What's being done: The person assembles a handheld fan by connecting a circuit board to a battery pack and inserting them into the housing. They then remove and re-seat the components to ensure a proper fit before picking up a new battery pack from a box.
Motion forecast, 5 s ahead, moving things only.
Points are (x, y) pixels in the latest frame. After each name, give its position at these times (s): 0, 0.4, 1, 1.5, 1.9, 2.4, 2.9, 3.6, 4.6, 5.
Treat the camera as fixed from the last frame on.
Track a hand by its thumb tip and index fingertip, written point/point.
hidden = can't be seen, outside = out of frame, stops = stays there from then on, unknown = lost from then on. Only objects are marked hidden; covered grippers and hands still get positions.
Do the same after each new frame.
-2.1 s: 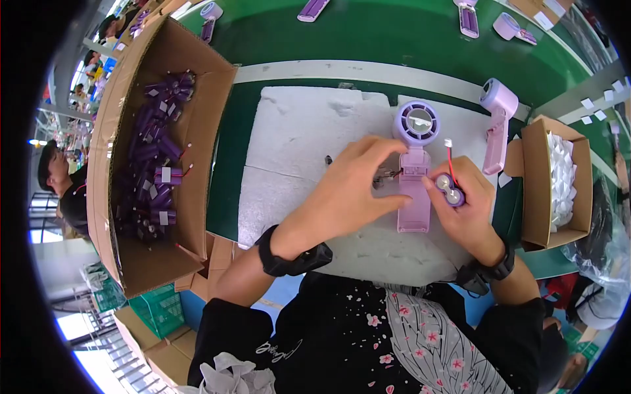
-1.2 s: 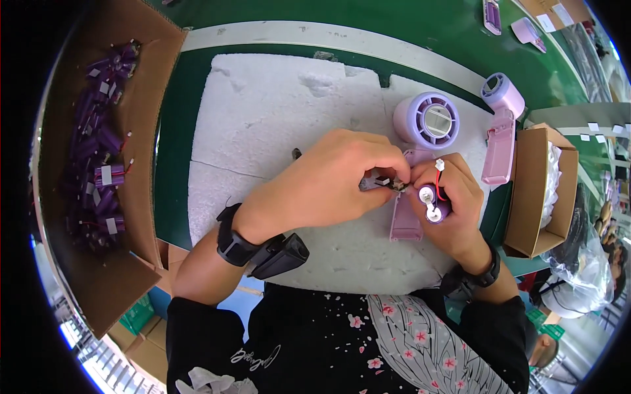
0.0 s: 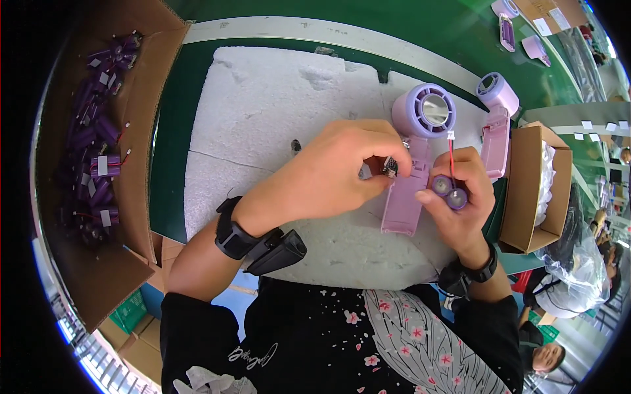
pink and lilac handheld fan housing: (416, 156) (412, 158) (413, 154) (409, 156) (409, 156) (413, 155) (408, 153) (379, 149) (404, 154) (407, 155)
purple battery pack: (450, 192) (449, 198) (442, 188) (432, 185) (437, 188) (438, 189) hidden hidden (416, 194) (427, 198)
small green circuit board: (390, 166) (383, 163) hidden hidden hidden (391, 157) (381, 156) (339, 152) (393, 160) (411, 165)
left hand: (378, 182)/(399, 176) (376, 184)/(398, 173) (395, 183)/(392, 177) (383, 185)/(387, 178) (383, 188)/(391, 179) (383, 181)/(397, 153) (368, 179)/(381, 153) (330, 173)/(343, 146) (368, 177)/(394, 149) (383, 173)/(404, 159)
right hand: (414, 190)/(436, 174) (421, 188)/(430, 181) (407, 185)/(412, 172) (393, 192)/(399, 174) (397, 191)/(400, 179) (401, 186)/(401, 172) (391, 183)/(391, 171) (363, 181)/(362, 173) (390, 179)/(402, 148) (403, 178)/(417, 150)

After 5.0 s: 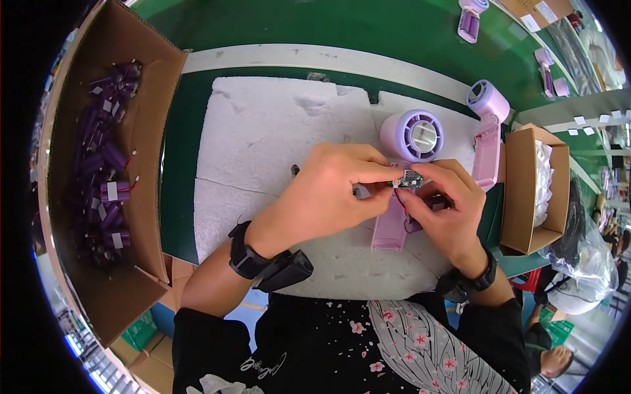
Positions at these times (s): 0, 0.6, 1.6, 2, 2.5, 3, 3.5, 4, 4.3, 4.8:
pink and lilac handheld fan housing: (402, 172) (402, 172) (405, 173) (407, 171) (406, 171) (409, 171) (407, 171) (404, 173) (403, 168) (393, 152)
purple battery pack: (426, 210) (426, 209) (423, 221) (425, 217) (428, 217) (428, 216) (425, 217) (428, 220) (428, 220) (398, 222)
small green circuit board: (408, 180) (410, 181) (407, 183) (408, 187) (403, 183) (405, 181) (404, 181) (403, 182) (401, 180) (391, 160)
white adhesive backing paper: hidden hidden hidden hidden (442, 213) (439, 212) (437, 212) (516, 198) hidden hidden
left hand: (382, 190)/(401, 174) (385, 191)/(403, 177) (382, 188)/(403, 170) (385, 189)/(417, 176) (392, 193)/(414, 176) (393, 189)/(414, 174) (390, 190)/(411, 173) (390, 191)/(410, 175) (390, 188)/(410, 173) (375, 171)/(396, 154)
right hand: (402, 192)/(414, 165) (406, 194)/(416, 168) (414, 191)/(418, 177) (412, 193)/(424, 179) (442, 227)/(447, 217) (445, 224)/(446, 215) (443, 228)/(445, 221) (519, 216)/(522, 209) (449, 250)/(460, 219) (404, 239)/(398, 193)

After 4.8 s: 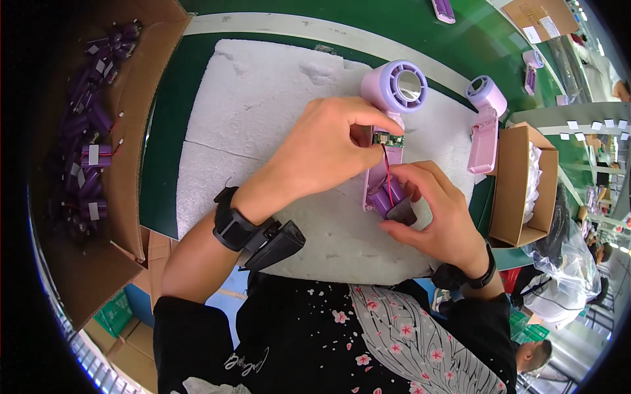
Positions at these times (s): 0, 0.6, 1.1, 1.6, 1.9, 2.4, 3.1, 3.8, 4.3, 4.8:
pink and lilac handheld fan housing: (390, 131) (388, 133) (392, 136) (391, 138) (389, 138) (394, 135) (390, 136) outside stops
pink and lilac handheld fan housing: (486, 121) (486, 121) (486, 121) (486, 121) (486, 121) (486, 121) (486, 121) (486, 122) (420, 129) (429, 130)
purple battery pack: (391, 202) (422, 205) (420, 218) (391, 199) (390, 195) (391, 188) (383, 180) outside stops
small green circuit board: (387, 139) (387, 140) (390, 143) (394, 143) (395, 144) (392, 146) (388, 149) outside outside hidden
small green circuit board: hidden hidden hidden hidden hidden hidden hidden hidden (394, 126) (380, 135)
left hand: (370, 149)/(392, 133) (372, 157)/(392, 133) (378, 158)/(398, 137) (379, 154)/(399, 138) (375, 154)/(398, 136) (372, 151)/(399, 135) (373, 176)/(391, 141) (375, 113)/(378, 79) (247, 69)/(234, 50) (119, 142)/(120, 141)
right hand: (395, 222)/(392, 173) (438, 235)/(411, 147) (420, 251)/(411, 172) (396, 226)/(397, 169) (393, 223)/(396, 175) (397, 215)/(402, 185) (382, 213)/(389, 162) (489, 134)/(497, 111) (433, 163)/(424, 158) (409, 171)/(409, 157)

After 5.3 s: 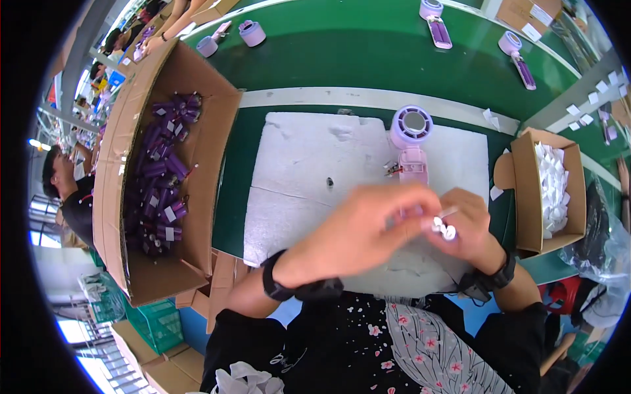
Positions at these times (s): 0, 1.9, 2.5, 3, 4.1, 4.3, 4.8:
pink and lilac handheld fan housing: (412, 153) (418, 169) (420, 170) (414, 175) stops
purple battery pack: (445, 229) (434, 202) (447, 198) (447, 217) (450, 201) stops
small green circuit board: (392, 169) (405, 192) (410, 182) (406, 186) (408, 182) (410, 179) (415, 184)
left hand: (418, 227)/(428, 208) (397, 200)/(413, 190) (408, 203)/(424, 187) (411, 212)/(423, 197) (407, 205)/(421, 182) (408, 203)/(417, 180) (408, 200)/(427, 182)
right hand: (423, 228)/(428, 211) (425, 207)/(425, 192) (430, 202)/(437, 187) (431, 221)/(434, 214) (428, 207)/(430, 200) (430, 209)/(431, 204) (431, 208)/(434, 198)

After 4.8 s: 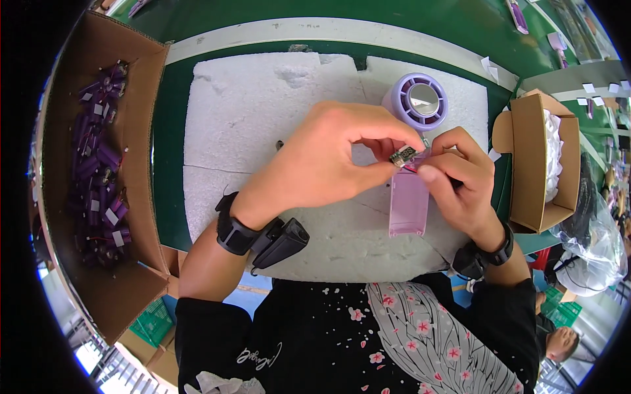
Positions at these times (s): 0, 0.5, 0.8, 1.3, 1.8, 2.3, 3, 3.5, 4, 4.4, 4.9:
pink and lilac handheld fan housing: (413, 149) (413, 149) (413, 149) (413, 149) (416, 148) (414, 148) (417, 148) (392, 114) (397, 119) (398, 118) (400, 113)
purple battery pack: (455, 180) (453, 171) (452, 171) (451, 172) (460, 175) (455, 177) (452, 182) (435, 151) (432, 151) (433, 150) (433, 144)
small green circuit board: (404, 155) (419, 152) (421, 152) (424, 155) (419, 162) (418, 161) (421, 166) (391, 124) (395, 127) (397, 125) (399, 119)
left hand: (389, 168)/(416, 147) (391, 165)/(418, 139) (391, 163)/(413, 145) (391, 163)/(411, 147) (393, 177)/(422, 144) (392, 168)/(419, 143) (390, 164)/(423, 153) (374, 136)/(401, 117) (379, 140)/(402, 122) (384, 138)/(405, 120) (387, 134)/(408, 115)
right hand: (417, 174)/(420, 163) (419, 166)/(431, 137) (420, 165)/(430, 132) (417, 164)/(425, 137) (429, 172)/(431, 152) (426, 172)/(428, 153) (425, 188)/(430, 154) (445, 173)/(440, 144) (447, 167)/(451, 159) (451, 162)/(455, 154) (451, 160)/(453, 152)

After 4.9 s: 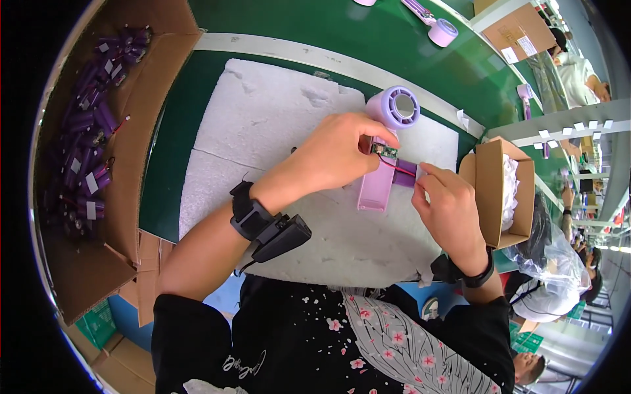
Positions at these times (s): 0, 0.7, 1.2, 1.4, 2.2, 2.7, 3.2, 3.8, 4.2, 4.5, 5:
pink and lilac handheld fan housing: (385, 145) (389, 146) (382, 150) (380, 151) (380, 150) (383, 150) (387, 147) (384, 141) (379, 149) (383, 153) (422, 30)
purple battery pack: (408, 174) (415, 177) (422, 195) (426, 203) (381, 201) (380, 201) (381, 194) (373, 184) (370, 187) (373, 192) (418, 40)
small green circuit board: (384, 150) (389, 151) (381, 159) (378, 162) (383, 165) (387, 167) (385, 160) (381, 152) (374, 158) (381, 163) (422, 27)
left hand: (372, 161)/(391, 148) (374, 161)/(395, 146) (369, 167)/(391, 148) (369, 167)/(393, 148) (376, 158)/(390, 149) (368, 161)/(395, 149) (377, 158)/(395, 146) (367, 183)/(390, 148) (377, 190)/(393, 155) (370, 191)/(394, 156) (373, 147)/(389, 105)
right hand: (422, 190)/(425, 182) (432, 190)/(437, 158) (422, 228)/(408, 167) (440, 246)/(411, 167) (380, 231)/(386, 176) (381, 229)/(385, 192) (380, 220)/(395, 203) (367, 211)/(390, 186) (379, 169)/(390, 159) (380, 204)/(386, 177) (429, 69)/(446, 50)

